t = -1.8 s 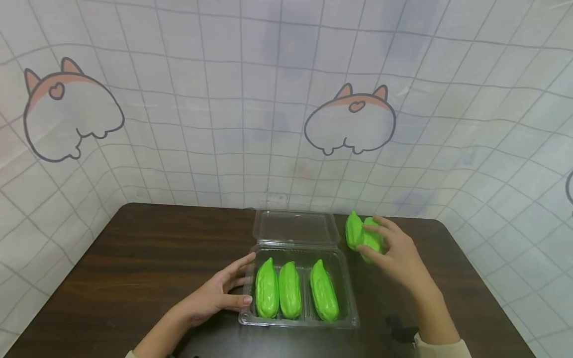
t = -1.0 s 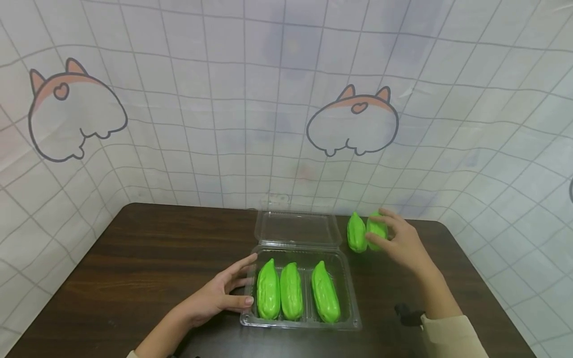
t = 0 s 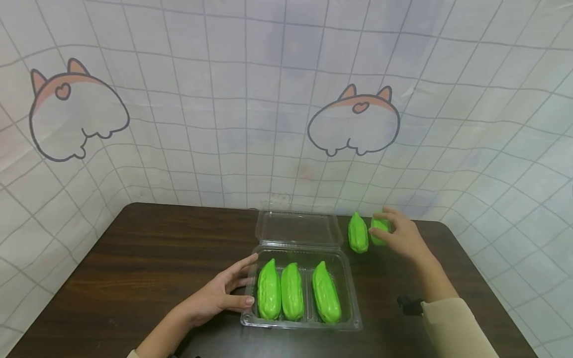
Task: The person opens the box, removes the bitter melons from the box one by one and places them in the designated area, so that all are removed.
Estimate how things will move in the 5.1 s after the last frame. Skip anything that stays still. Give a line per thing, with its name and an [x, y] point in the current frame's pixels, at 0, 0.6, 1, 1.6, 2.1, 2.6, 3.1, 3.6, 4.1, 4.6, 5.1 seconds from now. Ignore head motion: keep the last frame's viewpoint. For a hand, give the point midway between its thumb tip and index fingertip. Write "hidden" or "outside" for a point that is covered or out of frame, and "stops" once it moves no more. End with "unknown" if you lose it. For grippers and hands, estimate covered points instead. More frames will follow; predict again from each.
right hand: [369, 220] [370, 224] [368, 226] [368, 229] [371, 225] [360, 223] [345, 229] [330, 238] [311, 254] [296, 268] [283, 282]

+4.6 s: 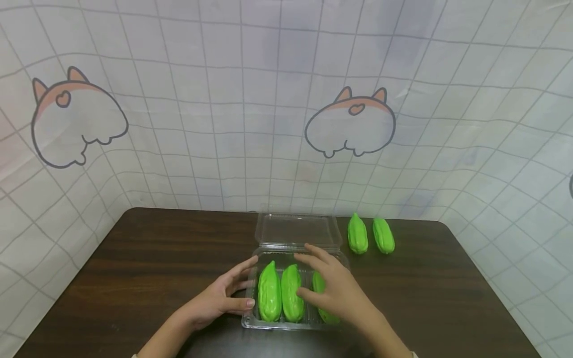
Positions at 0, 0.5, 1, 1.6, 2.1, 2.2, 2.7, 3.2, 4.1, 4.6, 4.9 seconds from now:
green bitter melon: [293, 293] [293, 293] [293, 293] [292, 292] [293, 290] [294, 289] [298, 280] [307, 274] [335, 253] [354, 248] [365, 243]
right hand: [295, 269] [283, 283] [278, 290] [279, 293] [282, 290] [282, 289] [288, 283] [296, 273] [325, 251] [346, 241] [356, 238]

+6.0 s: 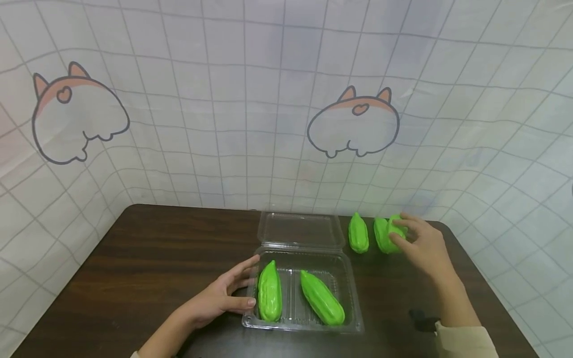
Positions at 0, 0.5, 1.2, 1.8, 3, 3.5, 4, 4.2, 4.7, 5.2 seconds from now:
right hand: [386, 226] [396, 221] [395, 224] [393, 226] [372, 228] [344, 243] [326, 259] [320, 263] [309, 276] [304, 283]

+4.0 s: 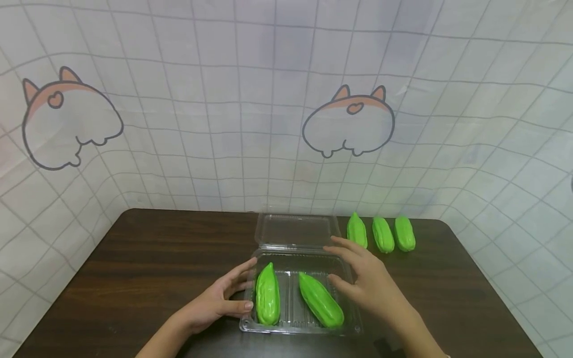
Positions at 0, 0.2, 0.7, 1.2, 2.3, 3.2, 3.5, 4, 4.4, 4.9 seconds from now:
green bitter melon: [321, 301] [321, 301] [321, 301] [318, 300] [316, 297] [316, 287] [319, 283] [328, 275] [337, 269] [348, 263]
right hand: [324, 260] [317, 264] [307, 277] [302, 285] [303, 296] [303, 288] [306, 284] [314, 276] [323, 268] [333, 260]

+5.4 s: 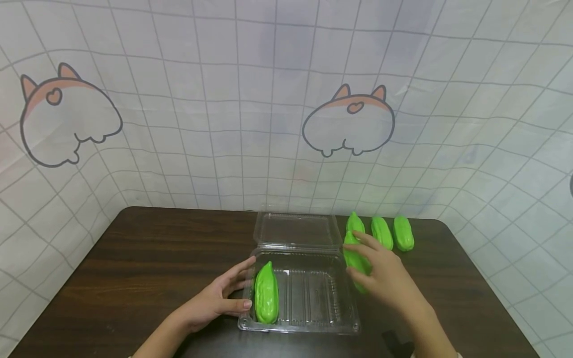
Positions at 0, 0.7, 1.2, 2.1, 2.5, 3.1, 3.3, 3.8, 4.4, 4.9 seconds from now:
green bitter melon: [357, 262] [367, 261] [373, 264] [379, 269] stops
right hand: [343, 254] [352, 252] [359, 252] [363, 257] [363, 259] [364, 255] [363, 254] [352, 254] [316, 267] [282, 283]

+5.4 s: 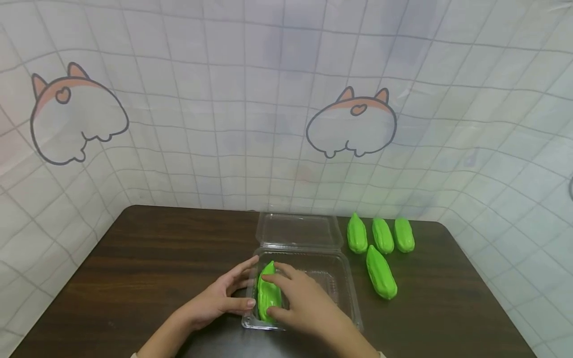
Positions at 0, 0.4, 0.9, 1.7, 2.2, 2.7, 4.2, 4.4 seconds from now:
green bitter melon: [269, 293] [269, 293] [275, 286] [308, 260] [324, 253] [360, 248] [401, 259] [402, 260]
right hand: [264, 288] [261, 291] [267, 288] [301, 263] [317, 255] [350, 251] [391, 254] [392, 255]

